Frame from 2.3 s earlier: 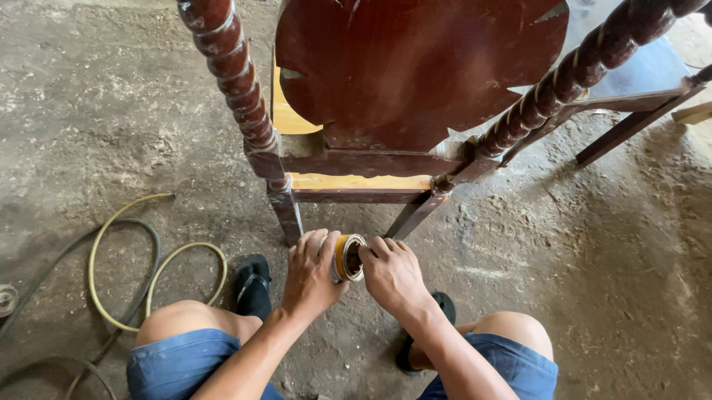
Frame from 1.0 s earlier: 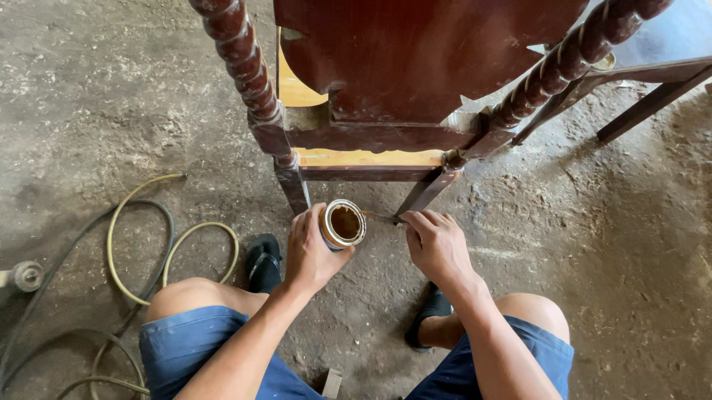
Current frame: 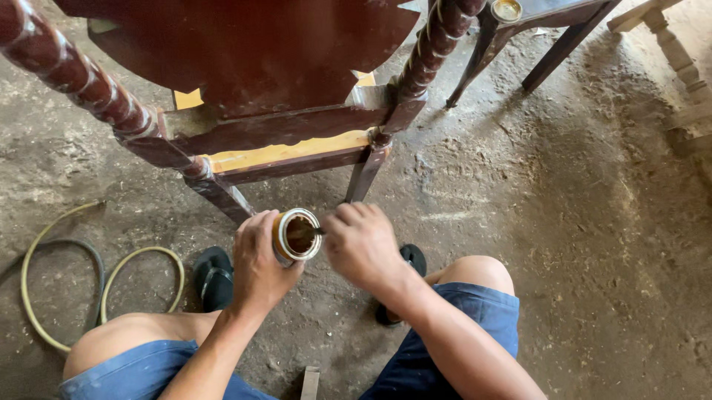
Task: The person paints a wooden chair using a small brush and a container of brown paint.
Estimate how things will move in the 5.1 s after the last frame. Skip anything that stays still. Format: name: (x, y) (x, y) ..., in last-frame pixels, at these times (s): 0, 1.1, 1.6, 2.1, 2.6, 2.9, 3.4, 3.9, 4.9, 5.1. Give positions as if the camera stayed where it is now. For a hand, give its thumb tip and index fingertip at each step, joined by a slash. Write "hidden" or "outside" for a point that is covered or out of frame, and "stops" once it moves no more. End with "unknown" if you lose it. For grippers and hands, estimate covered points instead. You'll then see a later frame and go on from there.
yellow can of brown paint: (295, 237) (273, 219) (319, 207) (297, 215) (303, 225) (303, 225) (294, 224) stops
small black-handled putty knife: (313, 231) (440, 106) (451, 166) (388, 182) (384, 177) (379, 183) (369, 171) stops
left hand: (301, 252)/(273, 210) (296, 241)/(245, 195) (332, 228)/(296, 184) (314, 238)/(284, 196) (317, 249)/(293, 206) (316, 249)/(290, 206) (314, 246)/(281, 207) stops
right hand: (333, 239)/(328, 230) (438, 116)/(435, 117) (444, 175)/(443, 171) (388, 193)/(388, 180) (382, 194)/(382, 183) (375, 193)/(376, 182) (365, 181)/(373, 169) (363, 174)/(378, 165) (361, 173)/(371, 160) (367, 172)/(374, 160)

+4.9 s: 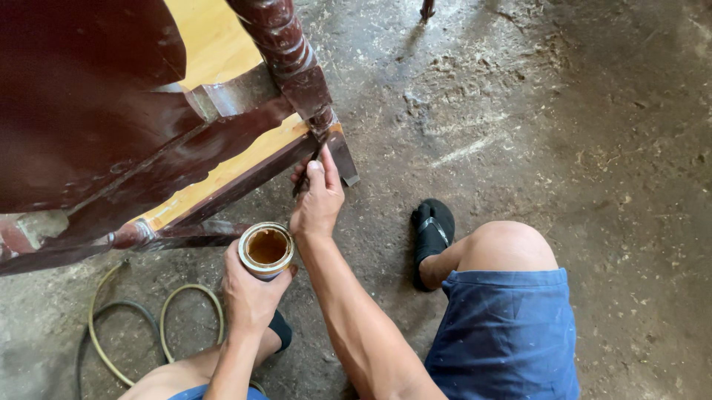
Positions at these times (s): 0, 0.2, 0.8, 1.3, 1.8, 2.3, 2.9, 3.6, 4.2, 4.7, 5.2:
yellow can of brown paint: (266, 250) (265, 250) (264, 253) (195, 263) (159, 208) (60, 243) (96, 329) (191, 297) (211, 290) stops
small black-handled putty knife: (315, 156) (322, 155) (312, 157) (372, 66) (349, 107) (320, 159) (302, 179) (291, 262) (282, 257) (274, 257) (289, 251)
dark wooden chair with yellow seat: (161, 139) (161, 139) (161, 139) (152, 138) (150, 90) (149, 130) (159, 150) stops
left hand: (293, 266)/(244, 236) (292, 267)/(244, 238) (291, 269)/(242, 240) (244, 273)/(137, 244) (206, 218)/(136, 183) (82, 264)/(25, 196) (150, 337)/(65, 308) (232, 309)/(169, 288) (242, 306)/(190, 279) (244, 300)/(191, 273) (245, 303)/(194, 276)
right hand: (318, 164)/(326, 144) (325, 160)/(331, 141) (316, 180)/(315, 159) (379, 66)/(365, 76) (351, 41)/(330, 42) (319, 170)/(309, 184) (315, 182)/(317, 190) (295, 265)/(291, 247) (279, 270)/(282, 245) (273, 267)/(277, 243) (286, 259)/(285, 237)

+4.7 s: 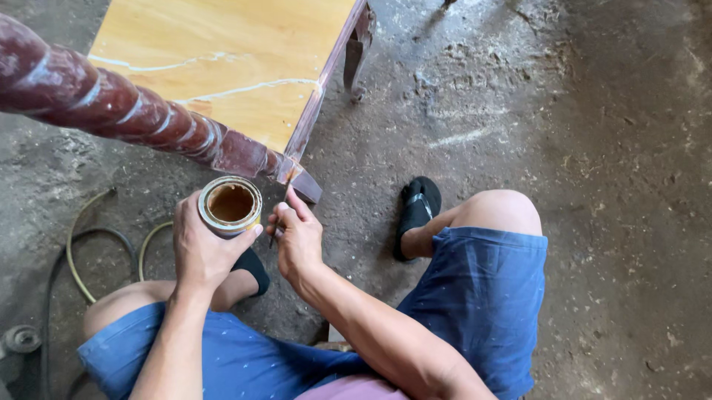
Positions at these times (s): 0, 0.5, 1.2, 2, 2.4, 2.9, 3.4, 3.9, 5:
yellow can of brown paint: (229, 207) (231, 209) (231, 211) (265, 221) (276, 221) (281, 219) (281, 220) (286, 226) (292, 189)
small black-handled putty knife: (284, 200) (298, 197) (294, 197) (321, 185) (310, 211) (307, 214) (306, 216) (296, 222) outside
left hand: (256, 228)/(212, 193) (257, 231)/(215, 195) (257, 232)/(217, 197) (277, 234)/(236, 194) (284, 240)/(252, 198) (291, 240)/(256, 196) (290, 239)/(255, 196) (291, 248)/(267, 200) (319, 207)/(253, 160)
right hand: (282, 208)/(287, 189) (295, 203)/(296, 185) (294, 202)/(293, 182) (339, 198)/(324, 183) (336, 213)/(328, 202) (337, 219)/(324, 207) (334, 225)/(321, 210) (312, 241)/(297, 220) outside

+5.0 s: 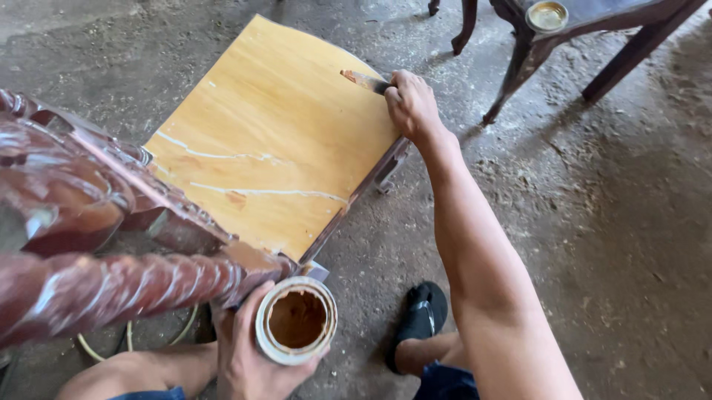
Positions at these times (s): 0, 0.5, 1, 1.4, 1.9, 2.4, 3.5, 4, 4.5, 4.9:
yellow can of brown paint: (295, 321) (266, 330) outside outside outside (297, 388) (280, 386) stops
small black-handled putty knife: (373, 83) (371, 98) (402, 188) (410, 232) (343, 345) (332, 324) (307, 309) (302, 314) (296, 311) (305, 316)
dark wooden chair with yellow seat: (245, 172) (232, 173) (212, 230) (211, 246) stops
left hand: (319, 341)/(261, 287) (302, 361)/(243, 298) outside/(146, 363) outside outside/(283, 385) outside/(279, 363) outside/(259, 364) stops
right hand: (394, 89)/(395, 85) (386, 100)/(398, 108) (410, 202)/(423, 212) (425, 253)/(436, 256) (366, 368)/(361, 353) (355, 342)/(344, 325) (335, 334)/(314, 319) (324, 331)/(308, 317) (316, 324)/(302, 310) (323, 326)/(314, 311)

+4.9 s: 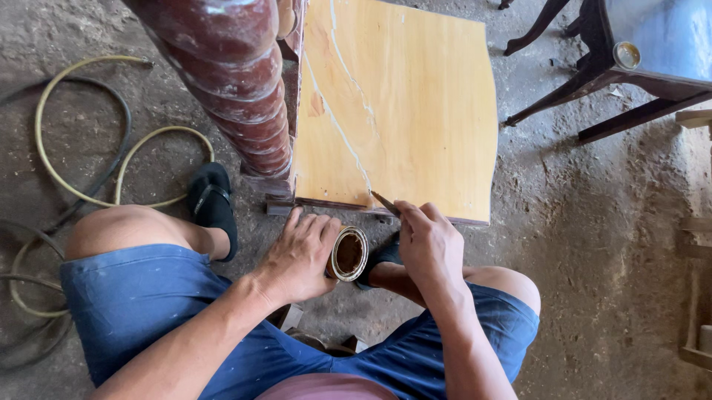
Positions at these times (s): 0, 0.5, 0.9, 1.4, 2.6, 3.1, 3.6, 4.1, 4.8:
yellow can of brown paint: (347, 253) (348, 256) (346, 256) (347, 255) (351, 250) (358, 257) (354, 273) (355, 260) (350, 241)
small black-handled putty knife: (388, 206) (389, 205) (408, 182) (384, 199) (377, 262) (398, 264) (378, 268) (395, 261) (412, 234)
left hand: (335, 273)/(338, 226) (338, 275)/(339, 226) (339, 276)/(340, 228) (335, 277)/(337, 229) (349, 280)/(351, 217) (351, 290)/(360, 223) (345, 305)/(370, 244) (346, 293)/(362, 232) (343, 269)/(344, 209)
right hand: (403, 217)/(398, 204) (404, 219)/(397, 205) (415, 209)/(413, 192) (401, 216)/(395, 198) (408, 287)/(382, 254) (438, 296)/(422, 262) (385, 297)/(370, 261) (421, 274)/(405, 259) (423, 247)/(422, 233)

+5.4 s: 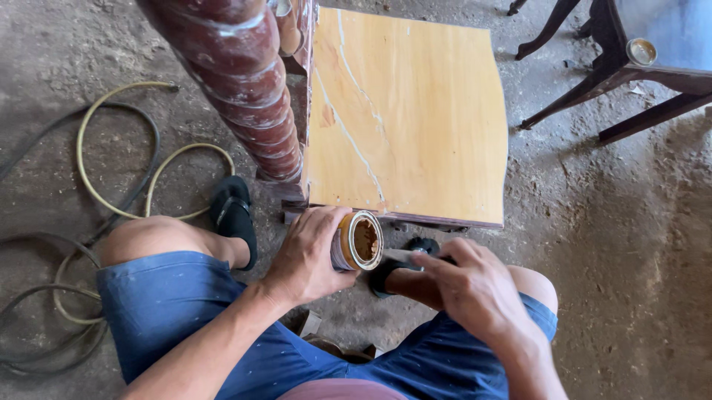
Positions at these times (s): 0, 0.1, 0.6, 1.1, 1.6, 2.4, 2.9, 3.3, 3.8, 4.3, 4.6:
yellow can of brown paint: (357, 241) (348, 226) (362, 243) stops
small black-handled putty knife: (406, 258) (427, 246) (357, 127) hidden hidden hidden hidden (352, 129) (372, 152) (335, 143) (361, 161)
left hand: (354, 267)/(347, 206) (353, 260)/(341, 200) (353, 272)/(349, 213) (354, 273)/(350, 216) (353, 274)/(349, 218) (353, 275)/(350, 218) (351, 277)/(350, 219) (357, 282)/(349, 217) (353, 274)/(350, 216) stops
right hand: (440, 274)/(418, 254) (455, 261)/(438, 246) (378, 135)/(361, 118) (354, 126)/(358, 131) (343, 127)/(352, 126) (330, 140)/(342, 140) (359, 147)/(358, 143) (360, 147)/(350, 133) (388, 169)/(376, 150) (346, 153)/(333, 142) (372, 174)/(359, 162)

